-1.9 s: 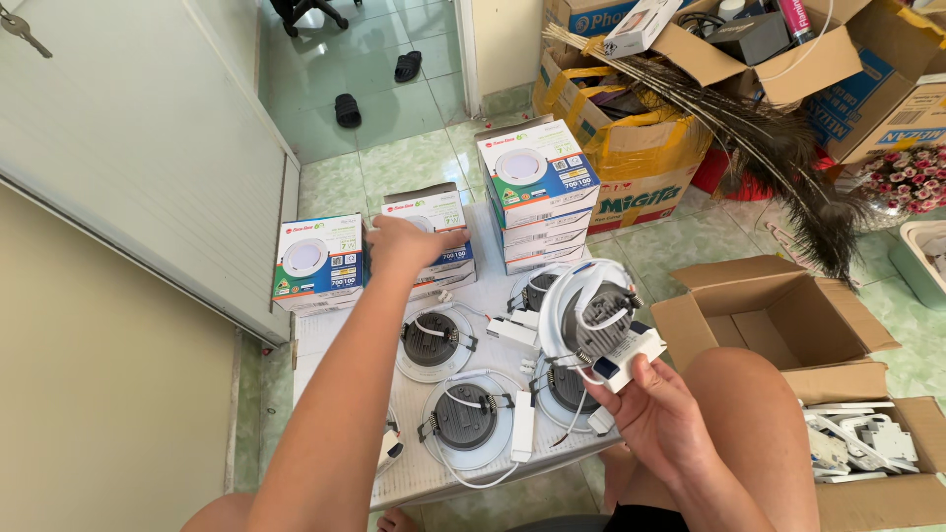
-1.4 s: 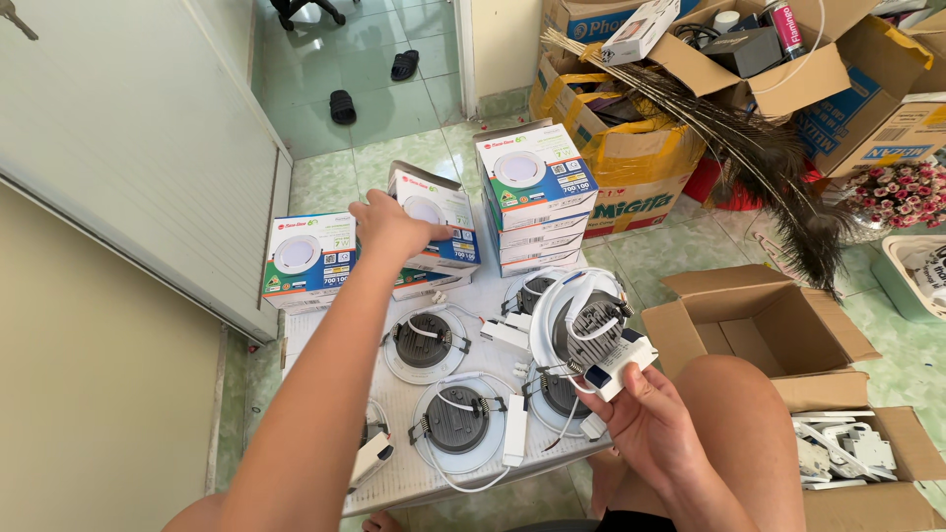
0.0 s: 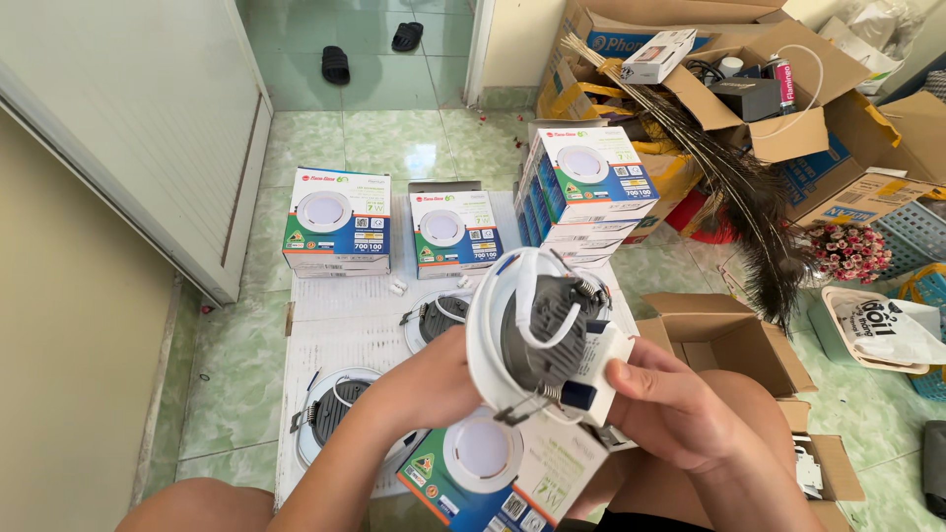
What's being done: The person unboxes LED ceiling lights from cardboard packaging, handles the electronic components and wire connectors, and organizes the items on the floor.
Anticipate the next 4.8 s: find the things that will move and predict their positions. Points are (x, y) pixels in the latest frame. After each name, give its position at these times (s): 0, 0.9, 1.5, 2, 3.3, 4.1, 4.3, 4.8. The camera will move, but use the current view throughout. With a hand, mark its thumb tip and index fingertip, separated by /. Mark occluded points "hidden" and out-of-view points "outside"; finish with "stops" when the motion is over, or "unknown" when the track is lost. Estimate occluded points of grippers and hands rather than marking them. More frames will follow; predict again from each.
round LED downlight with white driver: (538, 334) (557, 303) (548, 312) (492, 337) (485, 358) (488, 358) (483, 339) hidden
white and blue LED light box: (503, 467) (498, 422) (512, 405) (492, 369) (495, 370) (497, 371) (490, 366) (389, 293)
left hand: (520, 372)/(547, 340) (467, 307)/(495, 297) (475, 307)/(503, 280) (470, 377)/(456, 340) (463, 385)/(461, 341) (468, 397)/(463, 345) (464, 377)/(434, 324) (352, 275)/(290, 246)
right hand: (616, 373)/(559, 357) (602, 368)/(597, 337) (598, 371)/(581, 328) (552, 377)/(551, 323) (550, 365)/(535, 334) (546, 388)/(552, 364) (567, 354)/(569, 305) (555, 370)/(550, 362)

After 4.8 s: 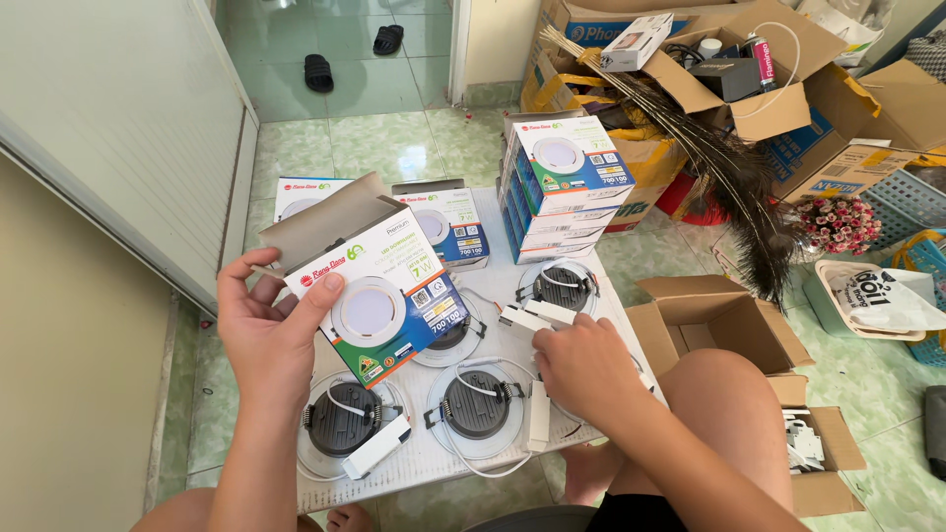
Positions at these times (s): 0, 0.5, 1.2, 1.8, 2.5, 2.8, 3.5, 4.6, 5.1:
white and blue LED light box: (372, 293) (434, 330) (477, 337) (490, 299) stops
small white wire connectors: hidden hidden (488, 271) (503, 227) (492, 247) (494, 248) (500, 251) (503, 259) (501, 249)
left hand: (336, 278)/(275, 254) (411, 304)/(359, 273) (445, 304)/(408, 291) (501, 227)/(505, 212) (484, 261)/(478, 229) (485, 258)/(486, 234) (496, 267)/(495, 234) (497, 269)/(501, 244) (497, 268)/(494, 229)
right hand: (547, 359)/(541, 352) (538, 362)/(538, 345) (494, 285)/(474, 260) (504, 253)/(505, 215) (502, 268)/(500, 241) (509, 265)/(500, 240) (509, 276)/(506, 238) (514, 269)/(503, 261) (512, 267)/(504, 246)

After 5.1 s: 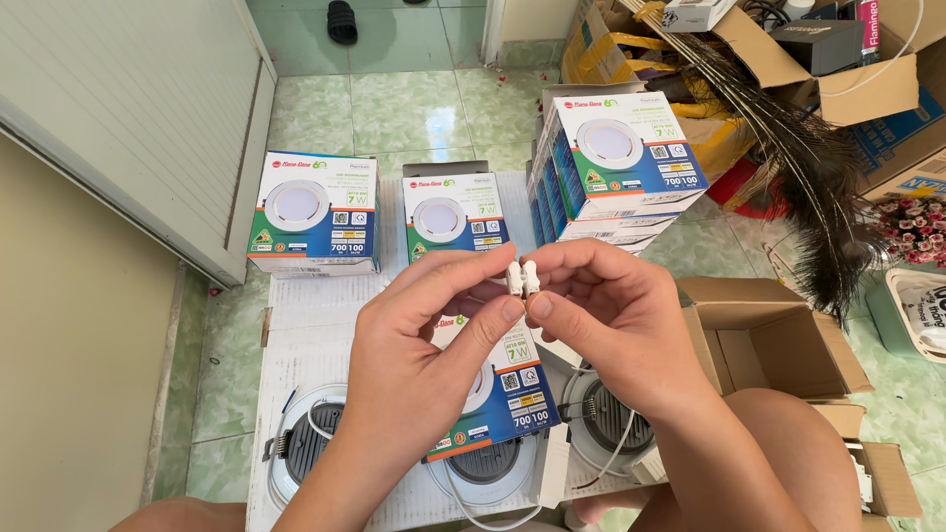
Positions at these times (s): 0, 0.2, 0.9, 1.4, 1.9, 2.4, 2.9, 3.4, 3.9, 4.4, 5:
round LED downlight with white driver: hidden hidden hidden hidden hidden hidden hidden hidden hidden (440, 248) (443, 285)
white and blue LED light box: (500, 390) (500, 390) (500, 390) (500, 390) (500, 390) (500, 390) (500, 390) (500, 390) (476, 374) (444, 274) (442, 295)
small white wire connectors: (522, 278) (521, 280) (516, 282) (520, 283) (523, 281) (520, 283) (523, 285) (521, 284) (524, 302) (559, 253) (516, 299)
left hand: (515, 306)/(514, 253) (513, 304)/(516, 261) (516, 305)/(508, 263) (526, 310)/(511, 270) (520, 306)/(507, 267) (521, 304)/(502, 272) (522, 306)/(511, 284) (508, 295)/(494, 262) (455, 358)/(411, 344) (408, 295)/(393, 234) (404, 316)/(403, 262)
right hand: (535, 302)/(526, 269) (525, 311)/(528, 258) (517, 310)/(527, 259) (522, 308)/(529, 263) (519, 309)/(529, 262) (519, 308)/(527, 267) (518, 311)/(529, 272) (513, 306)/(521, 269) (525, 315)/(528, 309) (552, 271)/(564, 242) (517, 322)/(520, 286)

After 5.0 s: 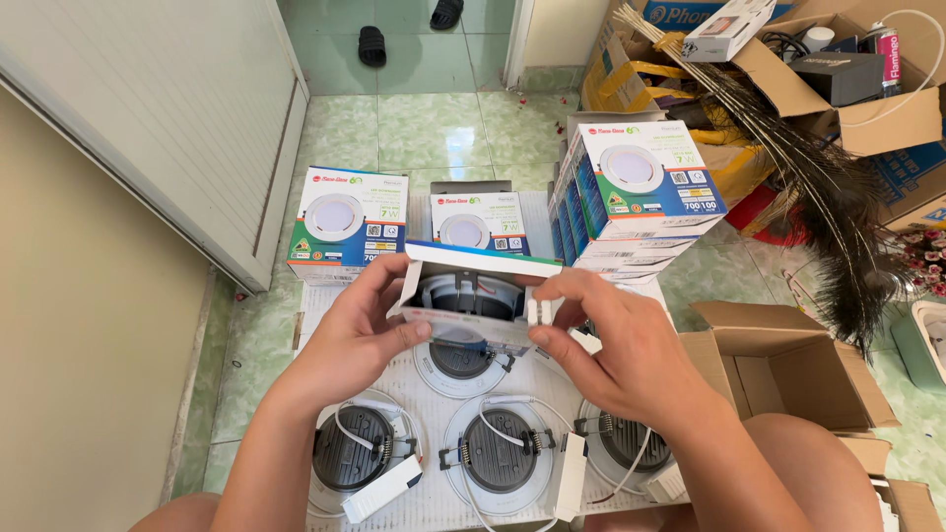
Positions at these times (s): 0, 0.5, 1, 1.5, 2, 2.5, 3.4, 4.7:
round LED downlight with white driver: (470, 296) (467, 327) (441, 314) (478, 293) hidden hidden hidden hidden
white and blue LED light box: (476, 303) (473, 319) (457, 308) (476, 312) (476, 307) (473, 306) (364, 201) (340, 198)
left hand: (432, 324)/(433, 274) (429, 352)/(422, 303) (428, 346)/(430, 293) (439, 319)/(422, 286) (437, 315)/(436, 297) (446, 330)/(435, 318) (349, 268)/(308, 201) (314, 275)/(296, 231)
right hand: (540, 333)/(544, 300) (541, 335)/(544, 313) (482, 328)/(460, 296) (549, 306)/(554, 254) (535, 311)/(532, 296) (521, 329)/(530, 305) (410, 207)/(427, 192) (397, 264)/(411, 197)

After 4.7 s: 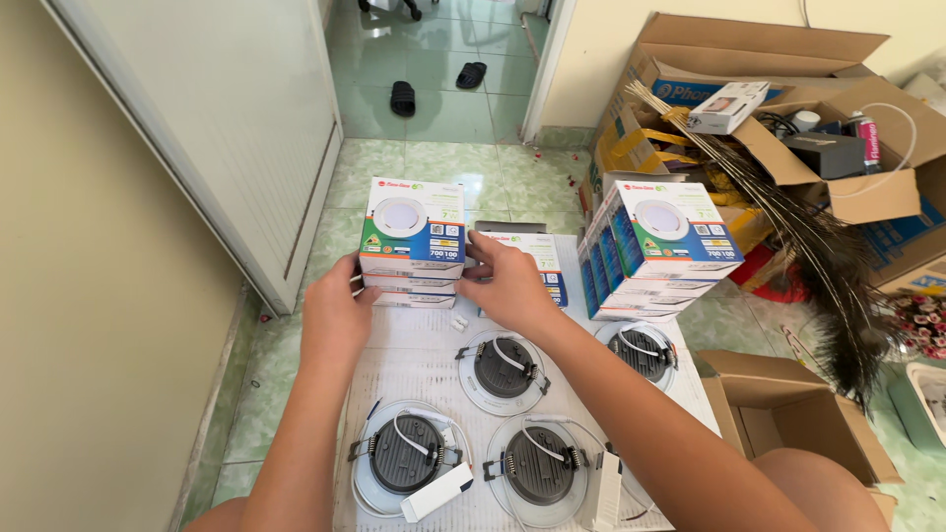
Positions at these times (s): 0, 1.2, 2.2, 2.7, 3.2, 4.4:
round white LED downlight: (503, 369) (520, 374) (543, 360) (558, 379) (556, 389) (555, 357)
left hand: (376, 294)/(364, 254) (504, 409)/(494, 333) (469, 340)/(492, 338) (490, 351)/(510, 344) (495, 358)/(520, 351) (493, 344)/(502, 323)
right hand: (454, 289)/(468, 232) (747, 411)/(745, 398) (653, 378)/(638, 350) (614, 372)/(611, 339) (606, 398)/(584, 337) (604, 390)/(607, 329)

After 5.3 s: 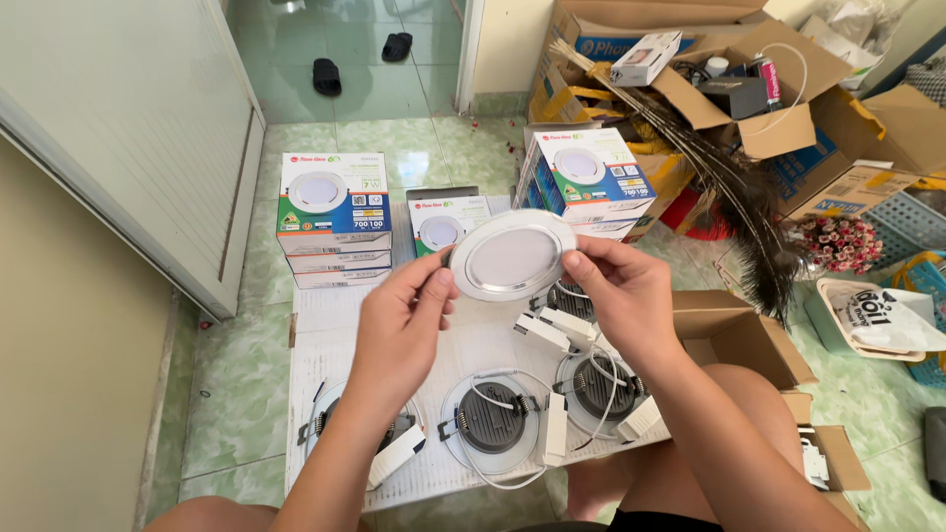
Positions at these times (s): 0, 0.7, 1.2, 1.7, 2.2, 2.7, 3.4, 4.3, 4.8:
round white LED downlight: (511, 256) (482, 254) (493, 249) (480, 256) (496, 257) (491, 255) (506, 257) (559, 293) (537, 262)
left hand: (443, 275)/(455, 255) (433, 270)/(426, 246) (436, 265)/(430, 237) (432, 261)/(422, 243) (444, 271)/(437, 254) (442, 263)/(450, 280) (456, 277)/(451, 249) (534, 311)/(548, 280) (463, 282)/(472, 249)
right hand: (568, 253)/(565, 243) (528, 263)/(531, 246) (543, 262)/(548, 238) (544, 278)/(534, 241) (562, 257)/(544, 254) (553, 253)/(535, 274) (539, 261)/(538, 248) (523, 295)/(497, 279) (566, 275)/(568, 244)

